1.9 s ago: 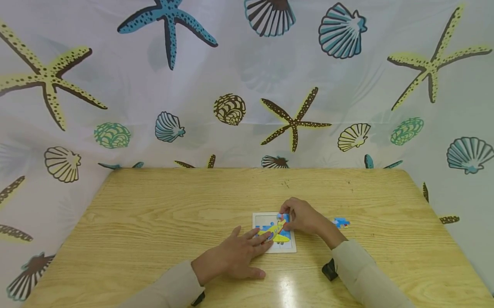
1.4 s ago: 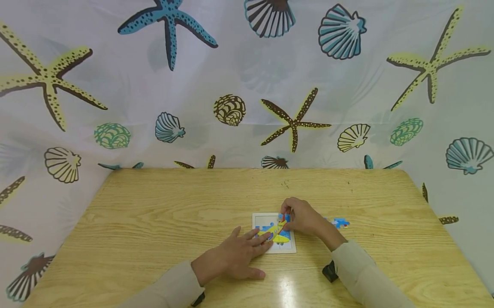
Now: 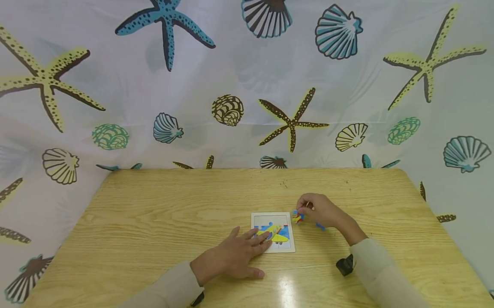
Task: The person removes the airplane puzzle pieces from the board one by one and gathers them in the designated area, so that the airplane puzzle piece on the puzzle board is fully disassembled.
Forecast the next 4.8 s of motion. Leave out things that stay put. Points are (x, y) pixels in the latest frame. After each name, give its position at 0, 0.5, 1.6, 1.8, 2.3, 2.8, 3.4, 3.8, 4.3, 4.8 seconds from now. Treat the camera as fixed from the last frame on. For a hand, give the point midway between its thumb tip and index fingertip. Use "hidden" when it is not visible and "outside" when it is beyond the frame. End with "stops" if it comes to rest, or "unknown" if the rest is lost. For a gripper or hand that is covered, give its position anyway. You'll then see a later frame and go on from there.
blue, yellow and red airplane tail puzzle piece: (297, 216) (317, 215) (349, 217) (352, 218) (356, 220) stops
right hand: (281, 205) (298, 203) (324, 205) (327, 205) (330, 208) (330, 210) (328, 207) (319, 205) (303, 203) (285, 204)

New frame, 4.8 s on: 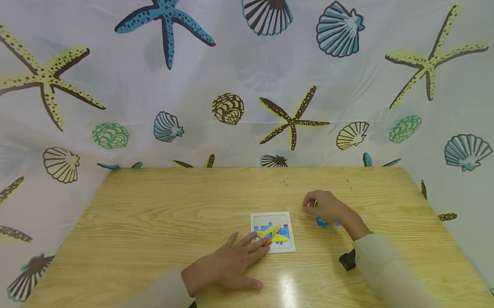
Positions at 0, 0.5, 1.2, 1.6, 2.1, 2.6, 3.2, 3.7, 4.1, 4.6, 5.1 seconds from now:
blue and yellow airplane nose puzzle piece: (260, 231) (260, 231) (260, 231) (260, 231) (261, 232) (261, 231) (260, 232) (261, 231) (262, 232) (267, 232) (276, 229)
right hand: (286, 203) (273, 207) (254, 221) (249, 224) (247, 225) (247, 226) (246, 223) (247, 219) (249, 219) (253, 220) (262, 216)

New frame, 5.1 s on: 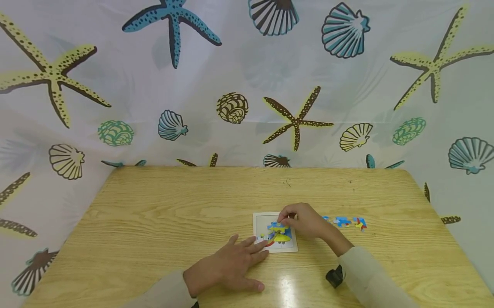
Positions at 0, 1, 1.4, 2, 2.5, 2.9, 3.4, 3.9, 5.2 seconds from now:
blue and yellow airplane nose puzzle piece: (278, 228) (305, 228) (318, 227) (326, 232) (329, 236) stops
right hand: (264, 215) (287, 214) (299, 213) (305, 217) (307, 222) (307, 223) (307, 222) (304, 214) (269, 214)

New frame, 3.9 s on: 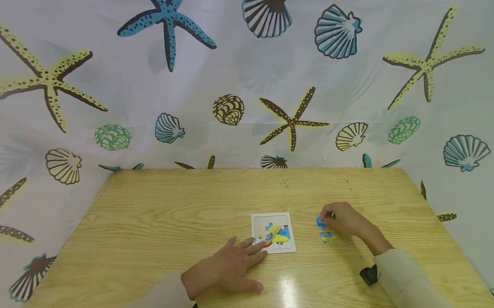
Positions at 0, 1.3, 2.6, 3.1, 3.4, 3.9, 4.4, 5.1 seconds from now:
right hand: (302, 214) (267, 215) (258, 225) (258, 224) (258, 225) (257, 222) (258, 215) (258, 215)

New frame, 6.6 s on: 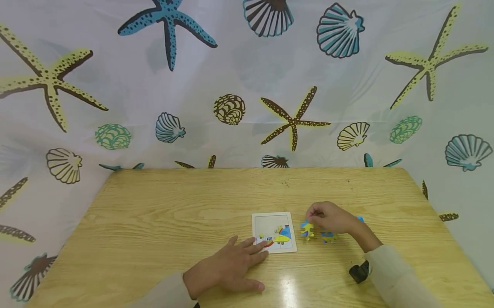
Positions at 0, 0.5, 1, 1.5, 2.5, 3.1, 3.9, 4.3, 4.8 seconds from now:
yellow and blue airplane body puzzle piece: (307, 229) (318, 228) (329, 231) (338, 233) (346, 235) stops
right hand: (289, 213) (299, 213) (308, 213) (317, 216) (322, 219) (321, 219) (317, 215) (304, 215) (288, 215)

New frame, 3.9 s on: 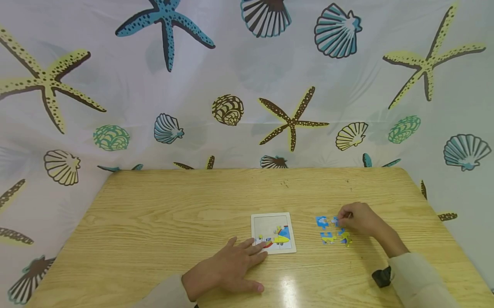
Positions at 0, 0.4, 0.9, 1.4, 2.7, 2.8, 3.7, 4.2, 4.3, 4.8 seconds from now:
right hand: (316, 215) (303, 215) (287, 216) (271, 219) (265, 225) (265, 224) (268, 218) stops

